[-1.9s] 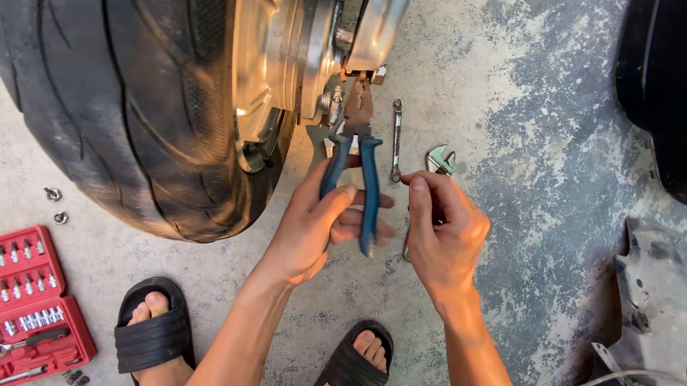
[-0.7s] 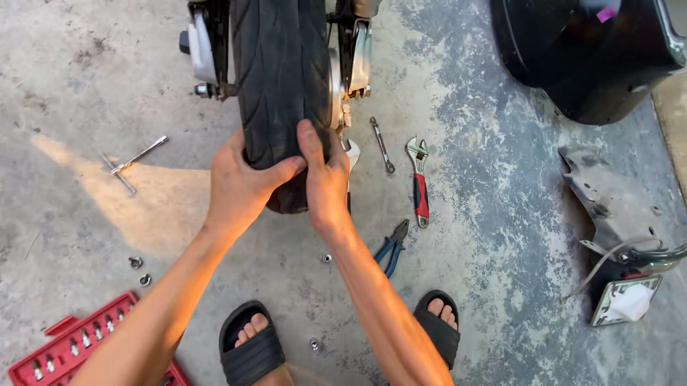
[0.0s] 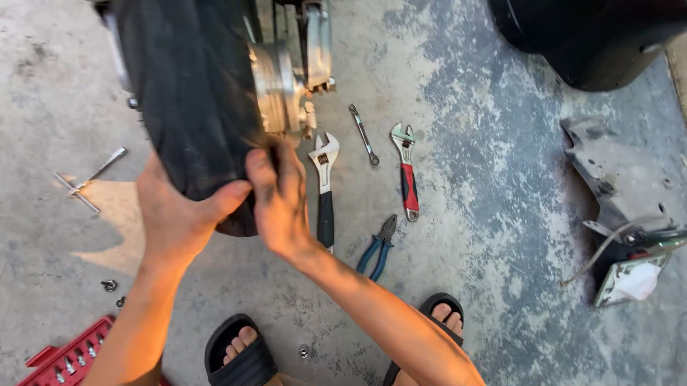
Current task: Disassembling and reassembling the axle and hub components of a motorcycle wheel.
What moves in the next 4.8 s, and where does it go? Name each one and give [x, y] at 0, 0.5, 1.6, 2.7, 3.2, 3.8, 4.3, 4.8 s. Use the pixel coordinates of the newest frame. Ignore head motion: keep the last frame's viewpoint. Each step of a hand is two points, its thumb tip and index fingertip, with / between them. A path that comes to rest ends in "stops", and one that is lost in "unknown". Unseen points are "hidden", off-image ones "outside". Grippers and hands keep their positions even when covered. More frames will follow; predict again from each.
blue-handled pliers: [381, 244] [381, 244] [381, 244] [381, 244] [381, 244] [367, 242] [460, 208] [447, 166]
motorcycle wheel with tire and hub: [204, 102] [225, 103] [179, 111] [211, 116] stops
left hand: [245, 184]/[209, 131] [187, 161]/[193, 132] unknown
right hand: [259, 151]/[259, 138] [207, 145]/[211, 113] [242, 214]/[237, 207] [274, 212]/[279, 208] [284, 231]/[286, 229] [354, 243]/[382, 253] [456, 232]/[460, 238] [436, 183]/[462, 171]

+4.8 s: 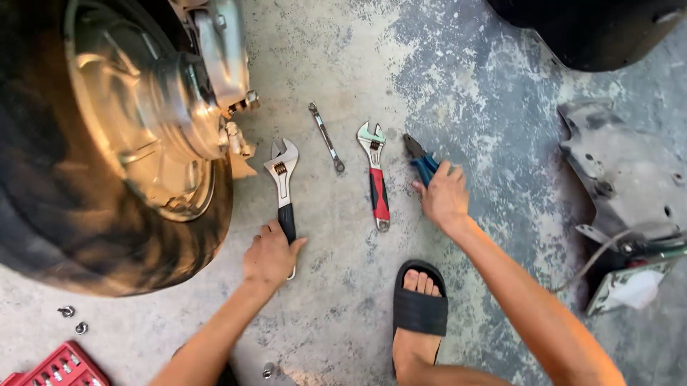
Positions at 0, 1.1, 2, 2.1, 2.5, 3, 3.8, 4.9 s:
black-handled adjustable wrench: [284, 204] [244, 83] [257, 62] [261, 62] [273, 44] [264, 78] [278, 30] [279, 31]
red-handled adjustable wrench: [376, 176] [376, 176] [381, 157] [368, 125] [305, 37] [308, 44] [287, 86] [300, 40]
left hand: [306, 241]/[280, 235] [215, 152]/[204, 89] [228, 71]/[232, 57] [233, 74]/[234, 59] [246, 65]/[246, 53] [235, 97]/[235, 97] [244, 43]/[231, 48] [231, 44]/[216, 57]
right hand: [413, 183]/[443, 169] [415, 191]/[433, 165] [378, 181]/[385, 171] [376, 152]/[377, 133] [320, 61]/[317, 49] [331, 59]/[326, 50] [314, 83]/[297, 78] [321, 56]/[314, 52]

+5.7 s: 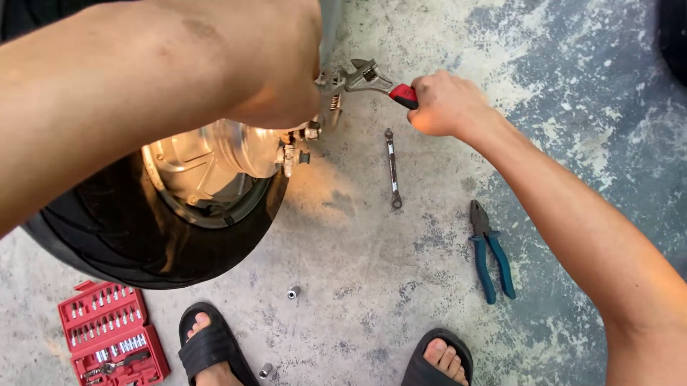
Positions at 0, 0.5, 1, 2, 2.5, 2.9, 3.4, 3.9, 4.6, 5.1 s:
black-handled adjustable wrench: [325, 99] [316, 113] [324, 124] [360, 321] [341, 356] stops
red-handled adjustable wrench: [397, 93] [372, 123] [406, 59] [463, 154] [472, 150] stops
motorcycle wheel with tire and hub: [177, 161] [177, 161] [177, 161] [177, 161] [157, 126] [158, 139] [195, 209] [188, 211] [184, 269] [233, 283]
black motor cable: hidden hidden hidden hidden hidden hidden [217, 74] [217, 74] [217, 74] [233, 106]
left hand: [295, 99]/[283, 90] [270, 108]/[255, 102] [283, 108]/[263, 112] [347, 360]/[342, 349] [143, 249]/[124, 184] [111, 239]/[114, 184] [170, 326]/[170, 266] [169, 371]/[159, 284] [147, 371]/[170, 333] [130, 177]/[129, 150]
right hand: [419, 114]/[424, 107] [391, 147]/[389, 135] [409, 93]/[417, 98] [446, 178]/[481, 168] [142, 239]/[214, 187] [182, 208]/[210, 173] [220, 306]/[235, 258] [214, 342]/[250, 286] [151, 380]/[197, 312] [231, 354]/[271, 310]

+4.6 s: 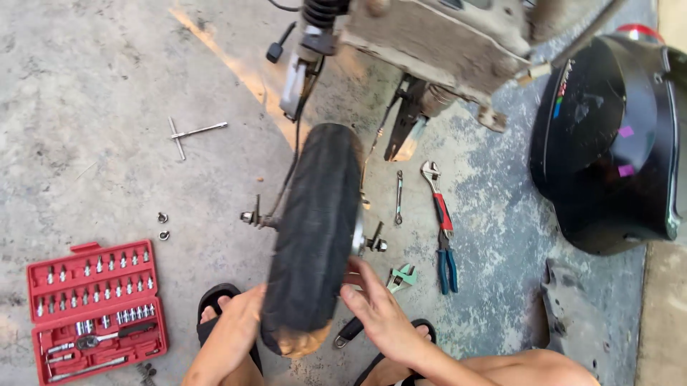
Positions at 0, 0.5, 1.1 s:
motorcycle wheel with tire and hub: [315, 236] [355, 249] [381, 241]
black motor cable: [295, 150] [324, 131] [312, 127]
left hand: [256, 313]/[261, 289] [323, 169]/[318, 152] [320, 83]/[312, 85]
right hand: [343, 291]/[340, 262] [376, 284]/[374, 269] [381, 289]/[388, 251]

